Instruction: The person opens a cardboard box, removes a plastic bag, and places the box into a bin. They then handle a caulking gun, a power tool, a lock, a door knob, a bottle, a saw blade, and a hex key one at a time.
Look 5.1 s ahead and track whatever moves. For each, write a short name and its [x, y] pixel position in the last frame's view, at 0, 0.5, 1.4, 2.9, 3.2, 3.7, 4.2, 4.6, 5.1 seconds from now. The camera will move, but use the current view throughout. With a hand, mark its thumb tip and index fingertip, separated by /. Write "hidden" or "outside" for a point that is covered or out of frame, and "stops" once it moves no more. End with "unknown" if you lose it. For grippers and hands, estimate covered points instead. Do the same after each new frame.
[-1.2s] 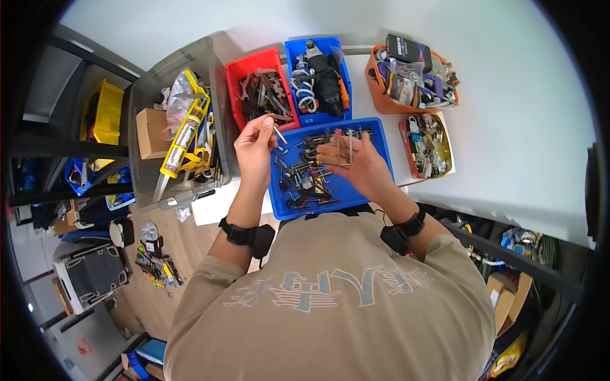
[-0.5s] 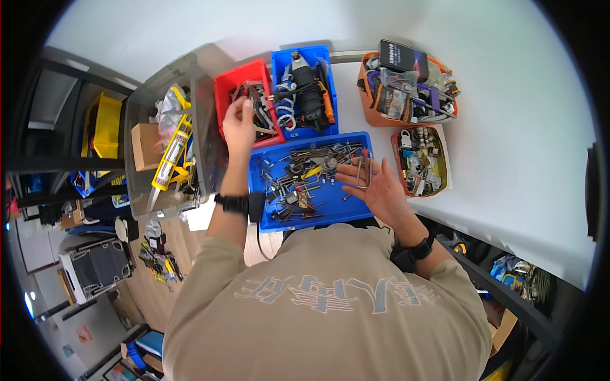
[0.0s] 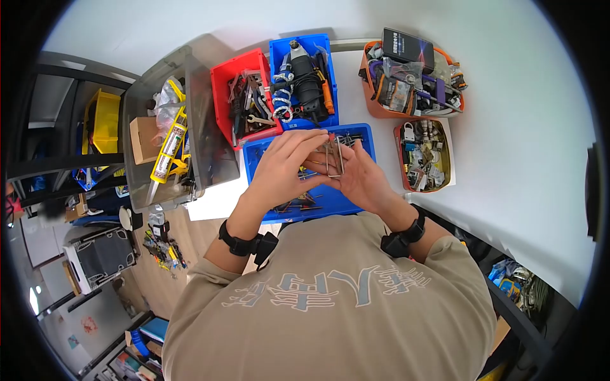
silver hex key: hidden hidden [220, 216] [252, 171] [237, 148] [235, 120] hidden hidden hidden
bunch of silver hex keys: [334, 159] [326, 160] [268, 186] [281, 183] [295, 183] [319, 180] [322, 171] [305, 154] [292, 158]
left hand: [322, 176]/[328, 136] [312, 151]/[311, 144] [235, 210]/[229, 209] [250, 176]/[249, 169] [238, 131]/[237, 133] [235, 125]/[231, 124] [234, 127]/[222, 121] [280, 166]/[266, 133] [289, 177]/[280, 143]
right hand: [359, 136]/[317, 141] [343, 141]/[309, 146] [270, 186]/[255, 186] [274, 196]/[263, 187] [292, 188]/[287, 181] [316, 182]/[312, 176] [318, 175]/[312, 170] [320, 137]/[297, 143] [312, 141]/[281, 146]

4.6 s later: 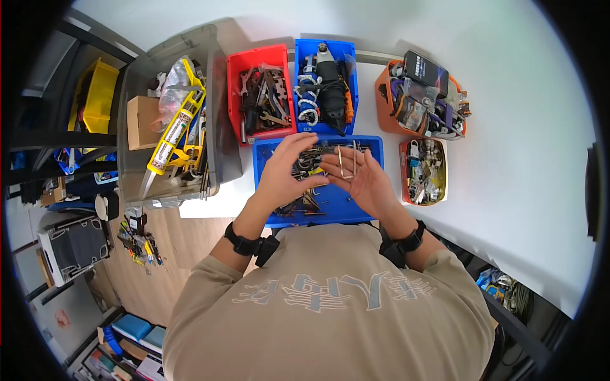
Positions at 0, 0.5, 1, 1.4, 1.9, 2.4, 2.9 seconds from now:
left hand: [322, 173]/[312, 136] [328, 185]/[332, 150] [267, 119]/[250, 99] [281, 148]/[274, 135] [304, 190]/[301, 176] [306, 197]/[304, 188] [298, 199]/[295, 189]
right hand: [365, 149]/[337, 151] [362, 153]/[322, 152] [358, 164]/[346, 172] [354, 183]/[356, 175] [324, 168]/[323, 143] [325, 170]/[327, 154] [312, 166]/[319, 149]

